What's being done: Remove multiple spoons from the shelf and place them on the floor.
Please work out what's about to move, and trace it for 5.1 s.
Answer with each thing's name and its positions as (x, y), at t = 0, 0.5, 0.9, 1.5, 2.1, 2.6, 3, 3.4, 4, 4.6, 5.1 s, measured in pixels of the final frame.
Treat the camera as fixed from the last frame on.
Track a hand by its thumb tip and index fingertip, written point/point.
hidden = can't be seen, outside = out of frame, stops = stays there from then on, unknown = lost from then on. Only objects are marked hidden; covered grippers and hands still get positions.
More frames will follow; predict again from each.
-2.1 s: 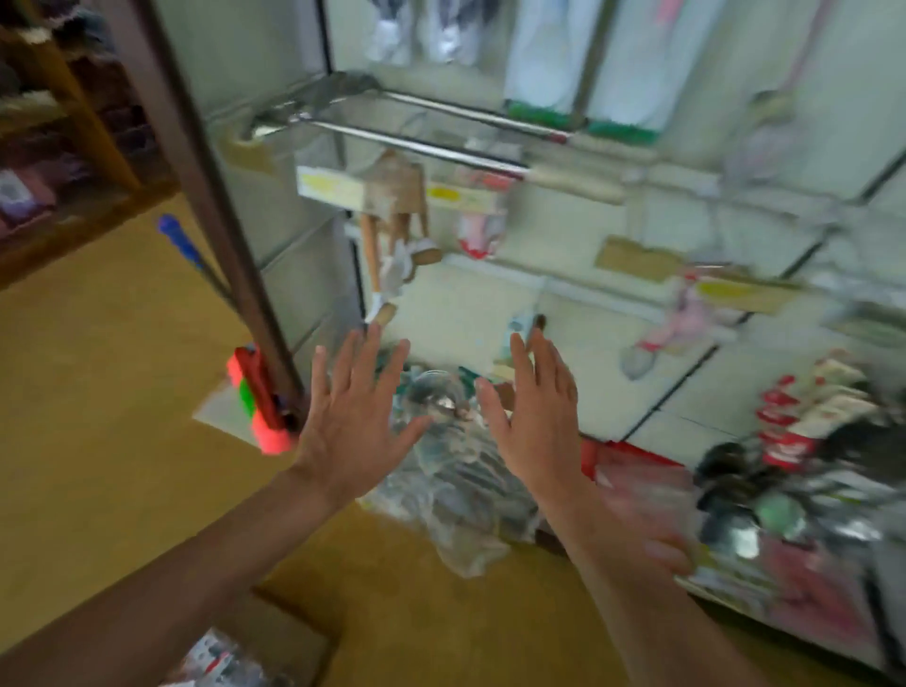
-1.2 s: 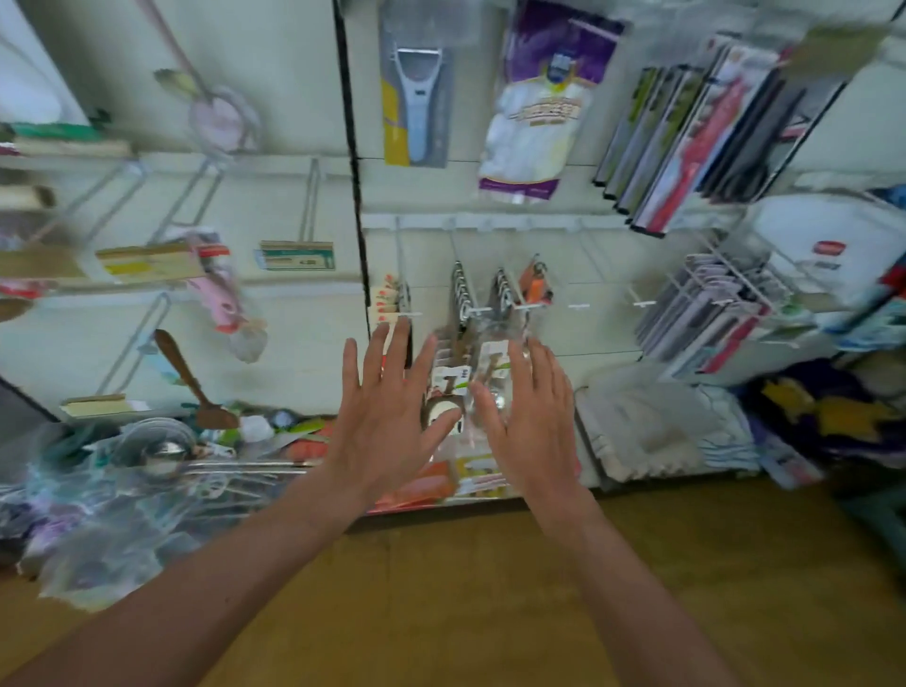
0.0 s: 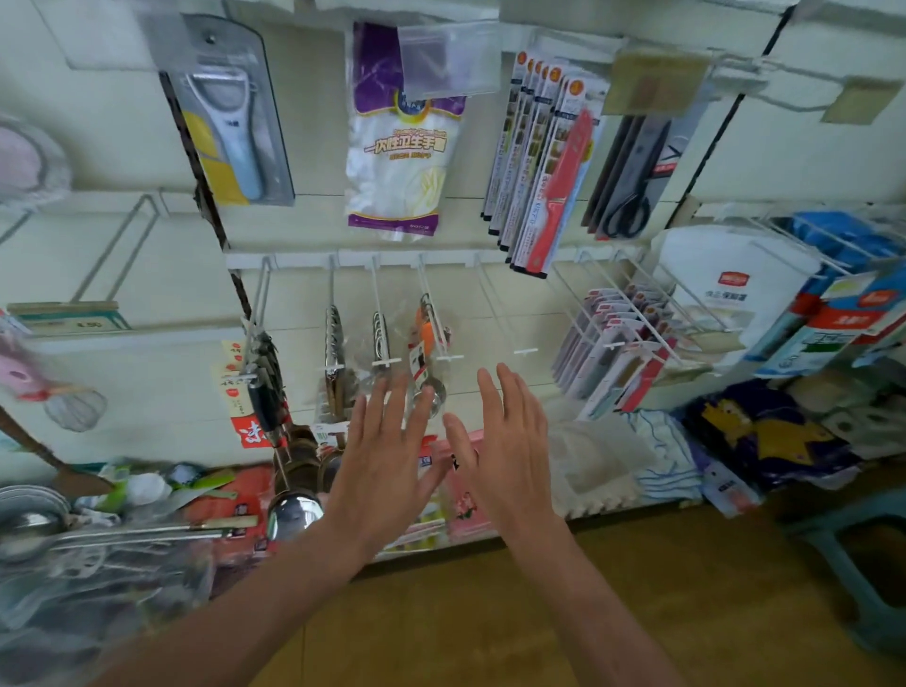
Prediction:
orange-handled steel ladle in plastic wrap: (429, 354) (429, 354) (429, 354) (424, 344) (436, 376) (435, 400) (437, 413) (423, 464) outside outside hidden
left hand: (449, 451)/(425, 388) (446, 419)/(426, 368) (439, 390)/(427, 366) (429, 353)/(444, 351) (431, 386)/(444, 387) (450, 391)/(448, 390) (446, 405)/(449, 405) (426, 457)/(436, 456) outside outside unknown
right hand: (455, 414)/(485, 373) (443, 391)/(468, 354) (441, 364)/(459, 334) (416, 325)/(426, 311) (431, 344)/(433, 334) (425, 357)/(432, 342) (428, 366)/(438, 358) (402, 421)/(409, 407) outside unknown

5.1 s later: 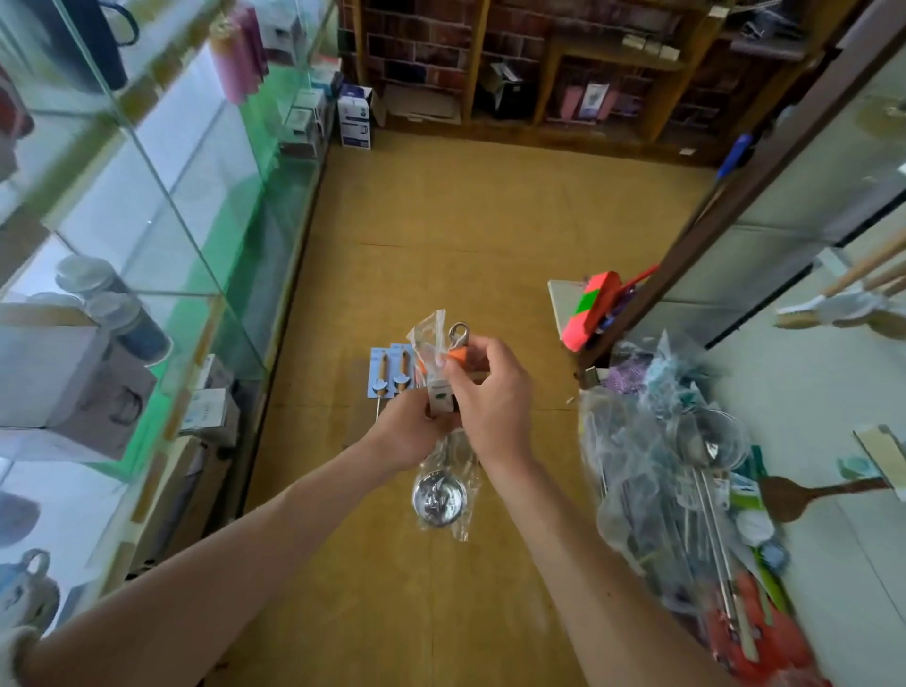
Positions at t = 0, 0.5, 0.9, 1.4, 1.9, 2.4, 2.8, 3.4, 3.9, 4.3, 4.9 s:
orange-handled steel ladle in plastic wrap: (446, 425) (453, 349) (463, 319) (438, 377) (439, 392) (435, 396) (435, 396) (435, 396) hidden hidden hidden
left hand: (452, 420)/(454, 432) (462, 329)/(464, 333) (474, 293)/(476, 294) (440, 352)/(440, 354) (433, 370)/(422, 363) (426, 325)/(416, 323) (465, 239)/(451, 224) (704, 264)/(696, 228) outside outside unknown
right hand: (441, 354)/(457, 345) (453, 270)/(465, 266) (466, 245)/(475, 244) (438, 315)/(446, 314) (439, 357)/(445, 359) (437, 336)/(440, 341) (478, 249)/(495, 248) (743, 277)/(777, 279) outside outside unknown

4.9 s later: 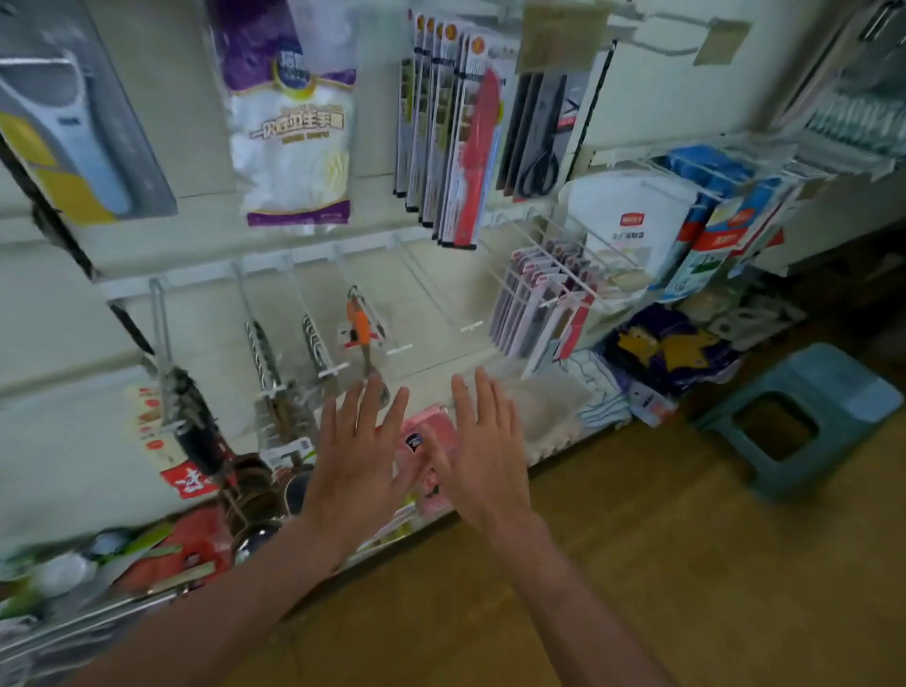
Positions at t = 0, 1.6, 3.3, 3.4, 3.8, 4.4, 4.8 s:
orange-handled steel ladle in plastic wrap: (367, 344) (367, 346) (405, 402) (409, 405) (402, 418) (245, 561) outside
right hand: (425, 420)/(460, 374) (355, 318)/(355, 322) (389, 376)/(384, 366) (390, 377)/(388, 367) (389, 392)/(385, 379) (197, 552)/(186, 537) outside

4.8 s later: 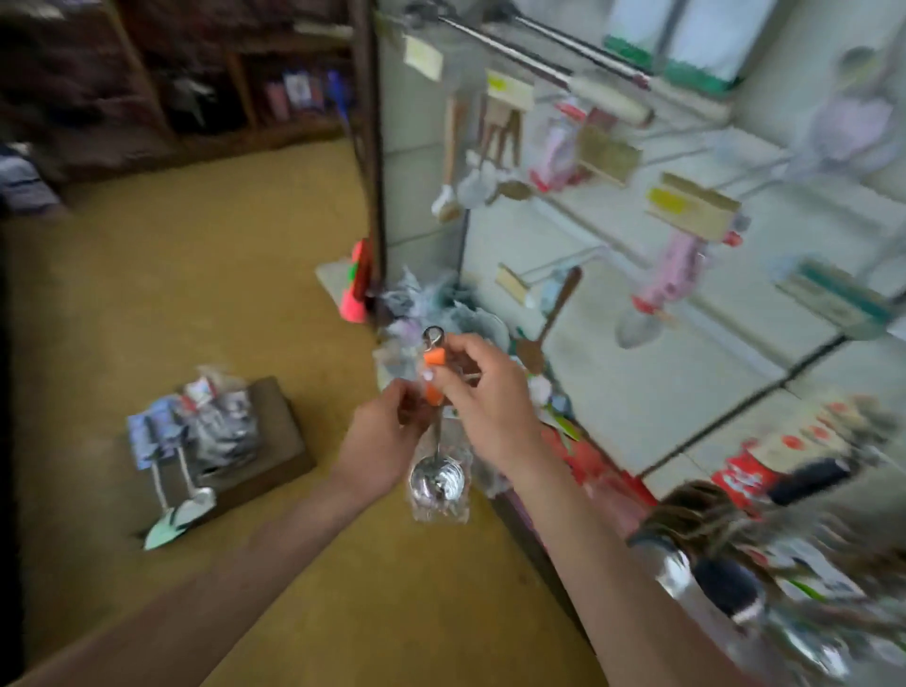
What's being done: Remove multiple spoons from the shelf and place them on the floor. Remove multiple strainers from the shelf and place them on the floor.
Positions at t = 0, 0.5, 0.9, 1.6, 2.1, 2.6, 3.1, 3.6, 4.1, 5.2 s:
orange-handled steel ladle in plastic wrap: (436, 419) (48, 328) outside outside (71, 296) (169, 400) (192, 418) (179, 402) (179, 402) hidden
left hand: (432, 411)/(432, 402) (101, 337)/(100, 328) outside (35, 259)/(36, 257) (90, 316)/(89, 314) (174, 407)/(173, 412) (195, 419)/(190, 421) (164, 379)/(159, 385) (107, 241)/(96, 231) (600, 315)/(604, 262)
right hand: (430, 368)/(432, 351) (26, 283)/(17, 263) outside outside (58, 268)/(57, 263) (159, 372)/(161, 370) (199, 389)/(202, 378) (183, 357)/(191, 347) (141, 235)/(173, 229) (661, 357)/(738, 352)

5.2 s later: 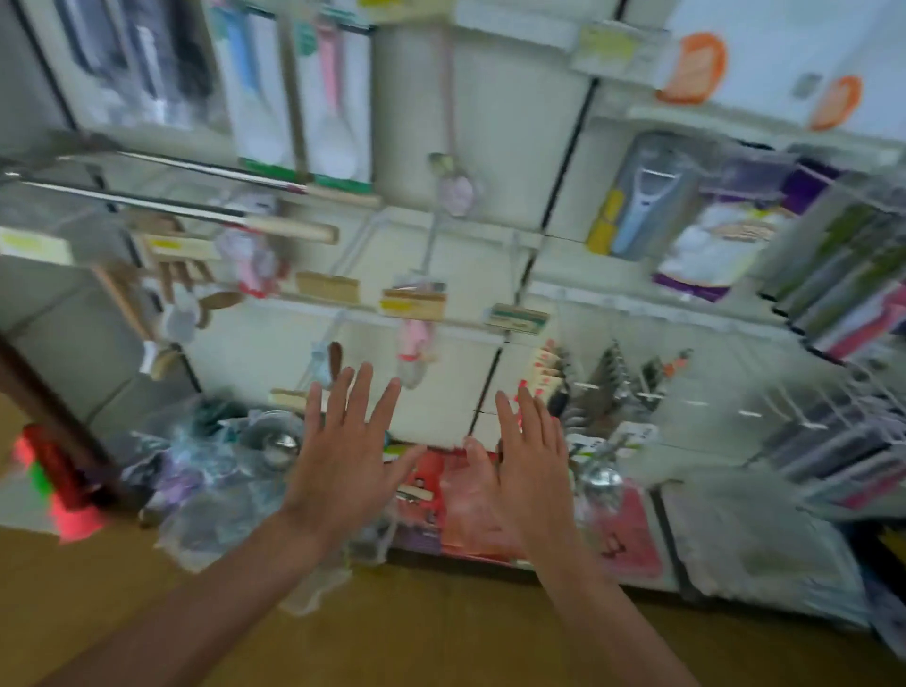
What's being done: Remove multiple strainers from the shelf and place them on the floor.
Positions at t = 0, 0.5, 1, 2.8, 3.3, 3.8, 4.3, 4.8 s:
orange-handled steel ladle in plastic wrap: (662, 382) (662, 382) (662, 382) (662, 382) (671, 389) (670, 405) (684, 442) (697, 466)
left hand: (424, 441)/(391, 386) (690, 483)/(652, 422) (719, 468)/(690, 415) (666, 414)/(643, 408) unknown
right hand: (472, 435)/(501, 393) (698, 474)/(723, 442) (730, 456)/(749, 434) (681, 368)/(695, 346) (676, 366)/(673, 365) (684, 378)/(678, 376) (697, 413)/(691, 407) (710, 438)/(708, 429)

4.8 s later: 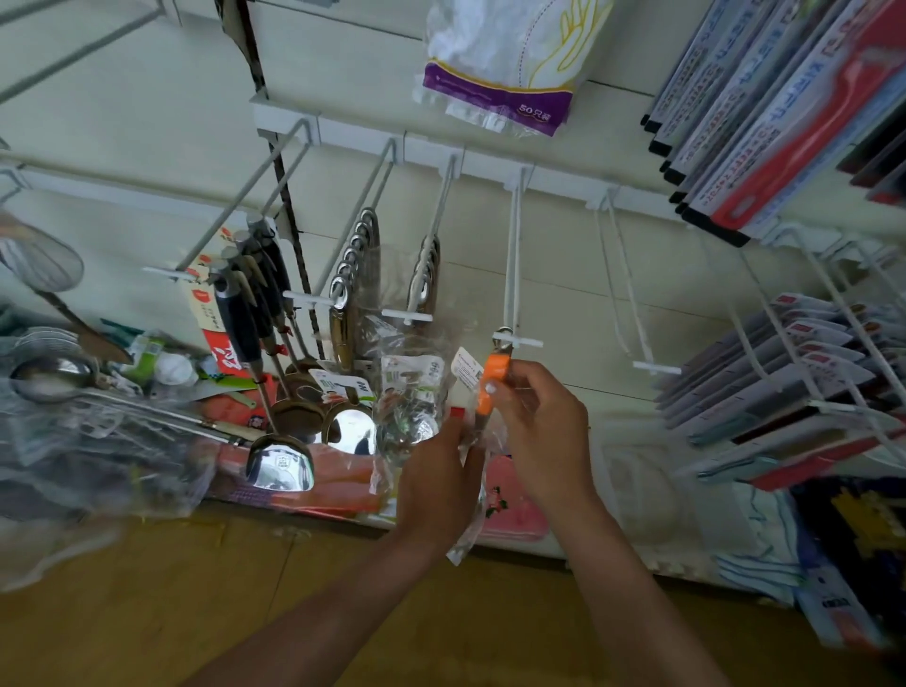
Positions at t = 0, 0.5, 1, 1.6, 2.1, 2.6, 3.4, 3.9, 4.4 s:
orange-handled steel ladle in plastic wrap: (477, 428) (444, 425) (433, 417) (408, 454) outside hidden hidden outside outside
left hand: (479, 435)/(475, 434) (447, 428)/(443, 426) (433, 428)/(427, 432) (414, 461)/(409, 463) outside outside unknown
right hand: (491, 382)/(485, 367) (448, 375)/(442, 356) (437, 370)/(436, 350) (402, 408)/(400, 391) outside unknown

